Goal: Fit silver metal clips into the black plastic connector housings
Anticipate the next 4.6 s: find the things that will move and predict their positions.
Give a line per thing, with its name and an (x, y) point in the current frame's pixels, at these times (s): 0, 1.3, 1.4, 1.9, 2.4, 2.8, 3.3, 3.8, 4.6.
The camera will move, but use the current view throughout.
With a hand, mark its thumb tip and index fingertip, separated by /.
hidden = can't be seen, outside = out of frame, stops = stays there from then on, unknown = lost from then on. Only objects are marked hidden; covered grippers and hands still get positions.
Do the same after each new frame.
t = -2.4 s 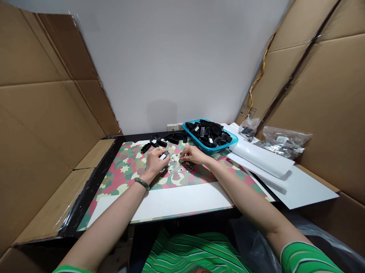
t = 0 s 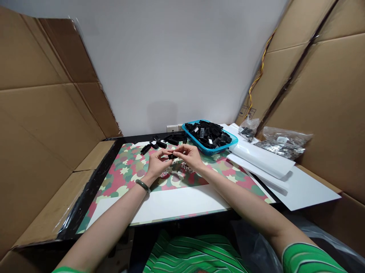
left hand: (174, 158)/(171, 155) (174, 158)/(175, 150) (174, 158)/(174, 151) (174, 160)/(176, 157) (173, 159)/(176, 156) (171, 158)/(174, 156) (173, 157)/(174, 151) (171, 155)/(172, 151) (169, 152)/(168, 156)
right hand: (173, 152)/(175, 152) (175, 149)/(174, 151) (175, 150)/(174, 150) (172, 160)/(169, 157) (173, 162)/(168, 160) (173, 161)/(167, 158) (172, 157)/(172, 150) (173, 153)/(174, 148) (172, 153)/(172, 150)

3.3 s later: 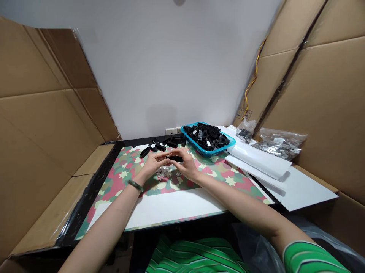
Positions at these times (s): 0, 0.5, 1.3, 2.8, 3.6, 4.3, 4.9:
black plastic connector housing: (176, 159) (172, 156) (173, 161) (167, 156) (159, 153) (158, 152) (171, 167)
small silver metal clip: hidden hidden hidden hidden (170, 168) (170, 169) (171, 157)
left hand: (172, 159)/(173, 154) (170, 157)/(171, 153) (168, 154)/(167, 159) (164, 152)/(160, 154) (165, 154)/(165, 148) (165, 152)/(164, 149) (170, 158)/(172, 159)
right hand: (171, 159)/(170, 153) (172, 155)/(173, 150) (171, 156)/(171, 153) (170, 158)/(173, 159) (169, 170)/(170, 169) (170, 169)/(171, 170) (172, 156)/(174, 159)

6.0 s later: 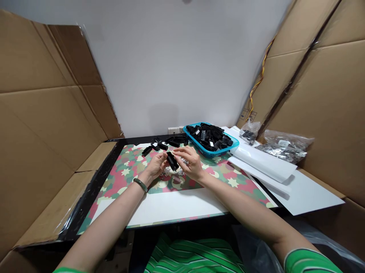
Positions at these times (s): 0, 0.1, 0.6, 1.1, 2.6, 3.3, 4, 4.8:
black plastic connector housing: (172, 161) (172, 161) (177, 162) (176, 161) (173, 153) (175, 157) (175, 156) (173, 143)
left hand: (168, 154)/(171, 156) (169, 154)/(171, 155) (171, 158)/(171, 154) (170, 158)/(171, 155) (171, 154)/(172, 156) (170, 153)/(168, 155) (169, 150)/(169, 155) (175, 144)/(174, 139)
right hand: (176, 157)/(171, 155) (173, 159)/(170, 155) (171, 164)/(168, 157) (172, 162)/(170, 159) (176, 151)/(175, 149) (176, 151)/(176, 152) (177, 150)/(176, 150) (204, 136)/(202, 136)

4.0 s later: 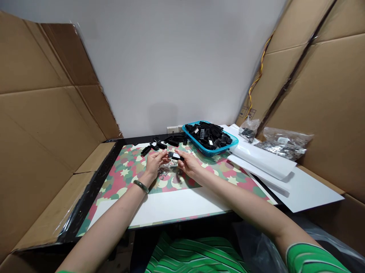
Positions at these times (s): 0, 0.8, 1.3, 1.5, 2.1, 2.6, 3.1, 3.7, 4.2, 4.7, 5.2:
black plastic connector housing: (175, 155) (172, 142) (178, 140) (171, 146) stops
black plastic connector housing: hidden hidden hidden hidden (172, 156) (173, 156) (170, 157) (165, 154) (163, 154) (173, 163) (173, 163)
left hand: (168, 149)/(168, 154) (174, 143)/(173, 139) (182, 142)/(183, 138) (178, 141)/(176, 135) (171, 152)/(173, 152) (172, 153)/(173, 154) (174, 160)/(172, 152) (167, 151)/(170, 149) (168, 151)/(168, 152) (173, 155)/(174, 155) (173, 155)/(173, 156)
right hand: (175, 149)/(175, 149) (203, 135)/(201, 135) (199, 138)/(197, 140) (194, 142)/(192, 143) (175, 165)/(173, 153) (174, 166)/(173, 156) (176, 161)/(173, 157) (175, 161)/(175, 162) (176, 157)/(176, 158) (177, 153)/(177, 155) (176, 155)/(175, 158)

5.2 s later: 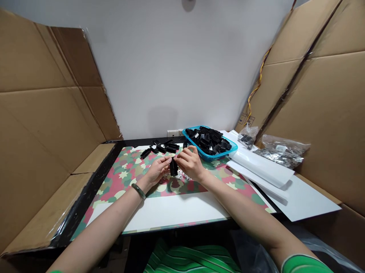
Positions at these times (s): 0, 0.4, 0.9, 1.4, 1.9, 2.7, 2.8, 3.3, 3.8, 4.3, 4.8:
black plastic connector housing: (173, 167) (176, 165) (178, 162) (179, 161) (179, 162) (174, 161) (175, 160) (172, 160) (170, 158) (173, 161) (172, 161)

